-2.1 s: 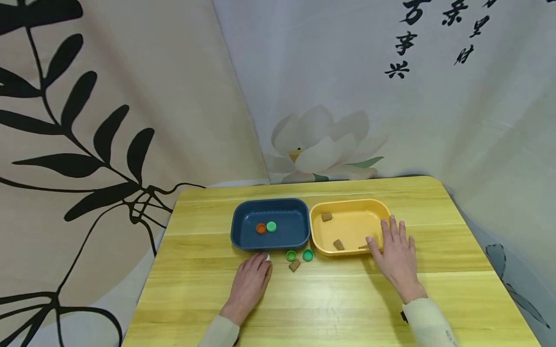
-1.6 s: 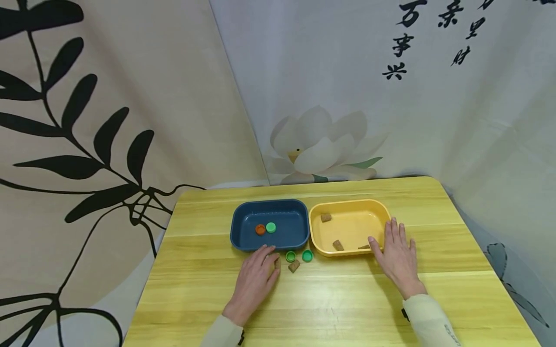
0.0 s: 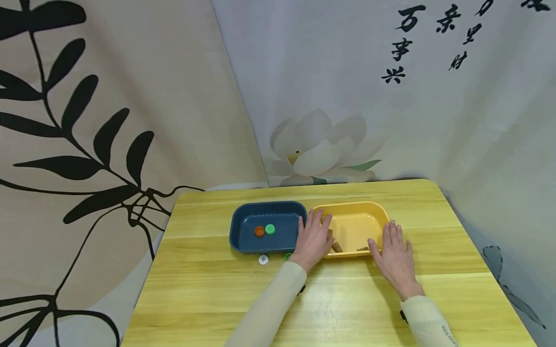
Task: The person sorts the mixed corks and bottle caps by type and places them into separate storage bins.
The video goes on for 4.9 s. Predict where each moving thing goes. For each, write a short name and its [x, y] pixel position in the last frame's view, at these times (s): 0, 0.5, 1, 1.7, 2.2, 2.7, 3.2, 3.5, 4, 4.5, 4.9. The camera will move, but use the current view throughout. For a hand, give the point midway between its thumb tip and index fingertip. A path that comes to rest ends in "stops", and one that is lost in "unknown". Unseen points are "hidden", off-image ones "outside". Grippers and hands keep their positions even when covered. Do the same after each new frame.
small brown cork piece: [292, 271] [292, 271] [292, 271] [292, 271] [292, 271] [292, 271] [292, 271] [292, 271] [291, 282] [295, 280] [312, 262]
left hand: [327, 227] [300, 234] [282, 253] [291, 275] [295, 272] [291, 283] [289, 280] [289, 280] [285, 284] [291, 279] [307, 260]

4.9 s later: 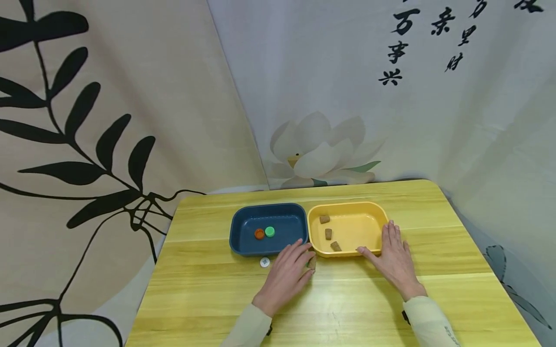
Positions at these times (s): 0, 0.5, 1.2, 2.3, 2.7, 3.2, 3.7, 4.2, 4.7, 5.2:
small brown cork piece: [312, 263] [336, 243] [346, 233] [357, 242] stops
left hand: [308, 262] [332, 243] [340, 233] [332, 232] [316, 228] [255, 229] [238, 232] [234, 233] stops

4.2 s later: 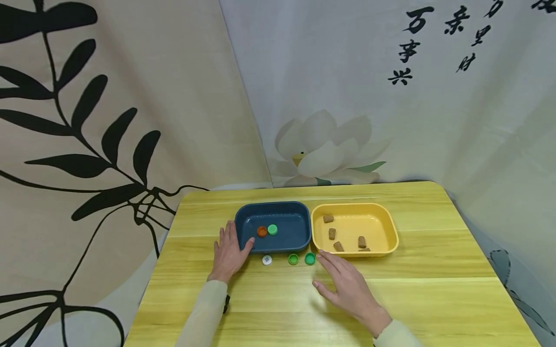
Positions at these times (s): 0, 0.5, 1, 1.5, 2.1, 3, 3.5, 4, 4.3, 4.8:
emerald green bottle cap: [310, 258] [310, 258] [309, 265] [308, 272] [309, 275] [293, 247] [291, 233] stops
right hand: [310, 268] [299, 273] [296, 266] [300, 271] [304, 275] [286, 248] [285, 233] [283, 230] [290, 232] [286, 257]

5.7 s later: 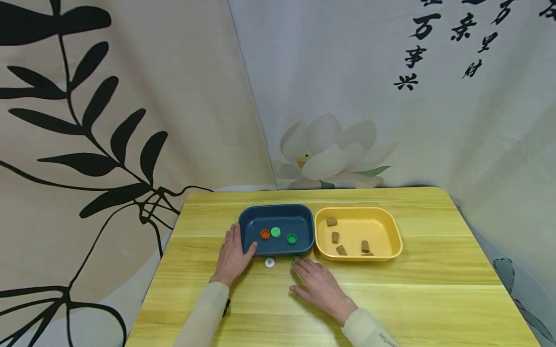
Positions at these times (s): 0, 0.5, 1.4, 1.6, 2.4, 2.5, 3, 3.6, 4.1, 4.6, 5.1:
grass green bottle cap: [295, 260] [296, 263] [296, 271] [296, 271] [296, 280] [296, 280] [290, 276] [282, 260] [274, 245] [275, 240] [276, 241]
right hand: [286, 276] [285, 278] [289, 273] [290, 272] [291, 279] [290, 279] [285, 275] [276, 259] [268, 245] [270, 240] [272, 237]

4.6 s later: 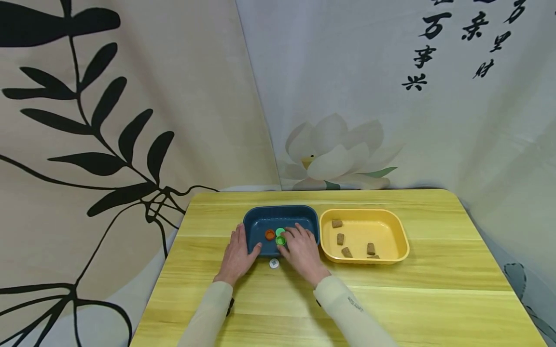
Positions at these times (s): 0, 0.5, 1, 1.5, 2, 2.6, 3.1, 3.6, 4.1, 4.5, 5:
white bottle cap: [274, 263] [274, 263] [274, 263] [274, 263] [273, 263] hidden hidden [277, 284] [278, 284] [279, 289] [284, 285]
right hand: [275, 241] [276, 238] [271, 251] [268, 273] [265, 276] [262, 276] [266, 286] [271, 285] [275, 286] [277, 286] [279, 283]

